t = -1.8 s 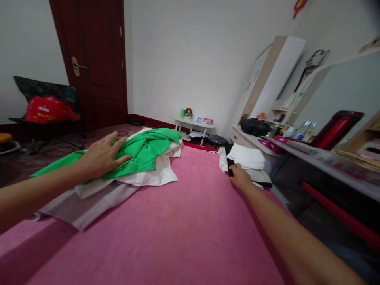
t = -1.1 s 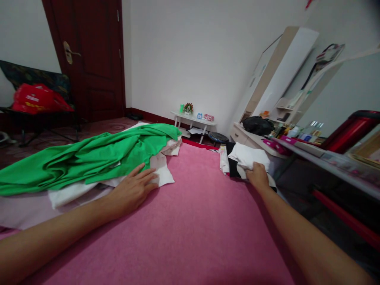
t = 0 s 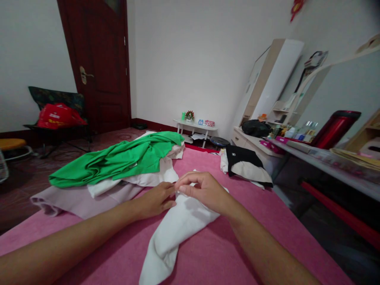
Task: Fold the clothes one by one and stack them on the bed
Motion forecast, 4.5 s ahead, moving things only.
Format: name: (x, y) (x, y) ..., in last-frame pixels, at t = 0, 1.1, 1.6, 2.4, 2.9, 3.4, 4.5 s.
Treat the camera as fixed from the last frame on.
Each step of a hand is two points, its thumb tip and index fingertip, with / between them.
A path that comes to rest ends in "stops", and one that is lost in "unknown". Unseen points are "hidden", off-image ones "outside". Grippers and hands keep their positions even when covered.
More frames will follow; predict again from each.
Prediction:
plain white long-sleeve top: (181, 220) (189, 214) (189, 199) (191, 204) (191, 211) (187, 203) (196, 213)
left hand: (175, 201)/(179, 196) (190, 181)/(191, 186) unknown
right hand: (181, 190)/(176, 193) (214, 174)/(212, 172) (235, 166)/(236, 166) (233, 173)/(233, 170) (208, 192)/(217, 195) (221, 207)/(205, 200) (268, 162)/(277, 167)

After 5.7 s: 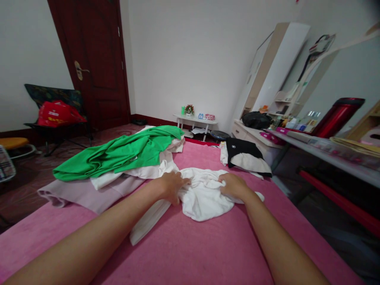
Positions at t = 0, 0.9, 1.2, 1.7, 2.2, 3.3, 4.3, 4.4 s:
plain white long-sleeve top: (203, 194) (200, 188) (200, 188) (200, 188) (200, 183) (192, 117) (152, 139) (150, 140)
black and gray sweatshirt: (246, 155) (246, 155) (246, 155) (246, 155) (246, 155) (246, 155) (246, 155) (225, 145)
left hand: (176, 202)/(192, 182) (176, 187)/(188, 178) (173, 195)/(190, 180) (174, 194)/(190, 180) (175, 193)/(191, 179) (152, 118)/(156, 111) (139, 138)/(141, 139) unknown
right hand: (224, 189)/(219, 183) (217, 189)/(219, 168) (216, 188)/(219, 166) (218, 185)/(219, 182) (225, 174)/(223, 172) (238, 122)/(250, 112) (235, 170)/(241, 157) (239, 167)/(239, 159)

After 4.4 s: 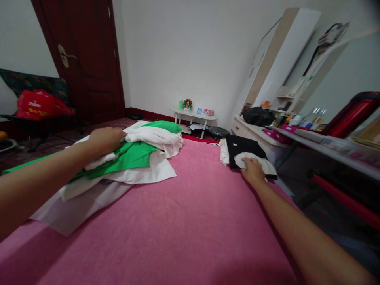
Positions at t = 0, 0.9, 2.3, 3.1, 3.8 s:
plain white long-sleeve top: (139, 137) (118, 142) stops
black and gray sweatshirt: (248, 154) (205, 257) hidden (180, 239) (181, 274)
right hand: (242, 168)/(243, 160) (197, 164)/(194, 165) (233, 161)/(231, 162) (210, 200)/(210, 193) (204, 211)/(187, 189)

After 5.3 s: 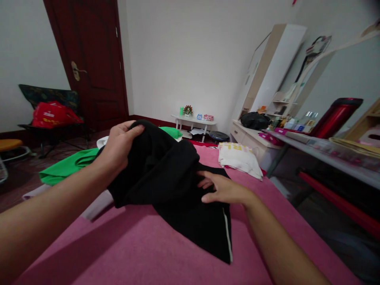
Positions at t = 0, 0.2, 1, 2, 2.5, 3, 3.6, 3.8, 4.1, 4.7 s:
black and gray sweatshirt: (172, 182) (172, 182) (189, 181) (181, 194) (182, 193) (164, 198) (174, 218) (174, 218) (175, 218) (157, 137)
right hand: (204, 199)/(195, 174) (197, 208)/(195, 204) (289, 131)/(306, 116) (203, 216)/(185, 181) (207, 180)/(201, 173) (191, 212)/(182, 186) (194, 216)/(191, 173) (194, 210)/(193, 181) (197, 204)/(194, 182) (192, 136)/(190, 123)

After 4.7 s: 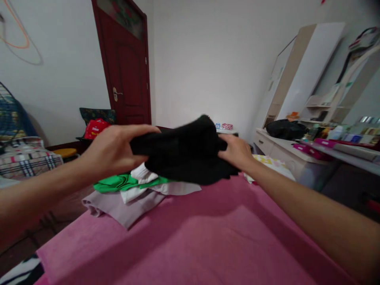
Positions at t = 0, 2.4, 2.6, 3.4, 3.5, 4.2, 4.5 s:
black and gray sweatshirt: (184, 152) (175, 166) stops
white shirt with yellow and pink letters: (270, 167) (209, 227) (216, 224) (240, 188) (233, 208) (222, 225) (230, 201)
left hand: (146, 153)/(156, 132) (218, 202)/(227, 185) (223, 212)/(228, 179) (202, 210)/(206, 198) (207, 216)/(212, 208) (210, 208)/(217, 203) (223, 192)/(215, 198)
right hand: (218, 151)/(215, 138) (229, 190)/(227, 187) (253, 173)/(252, 171) (301, 160)/(295, 165) (289, 164)/(284, 169) (239, 212)/(239, 213) (272, 166)/(277, 166)

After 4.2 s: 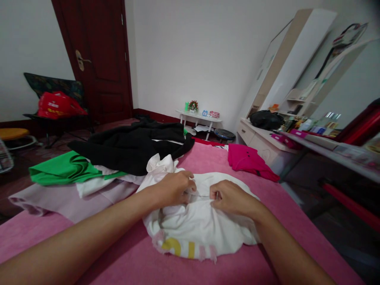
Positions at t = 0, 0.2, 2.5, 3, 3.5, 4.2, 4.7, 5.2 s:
white shirt with yellow and pink letters: (199, 218) (209, 192) (163, 215) (206, 216) (156, 130) (154, 130) (148, 127) (143, 127)
magenta garment with black buttons: (249, 162) (249, 162) (249, 162) (249, 162) (249, 162) (245, 157) (234, 172) (205, 213)
left hand: (188, 198)/(196, 192) (203, 182)/(194, 188) unknown
right hand: (218, 201)/(217, 203) (259, 154)/(263, 154) (210, 204)/(205, 200) (243, 158)/(243, 151) (248, 174)/(250, 169) (255, 168)/(255, 167) unknown

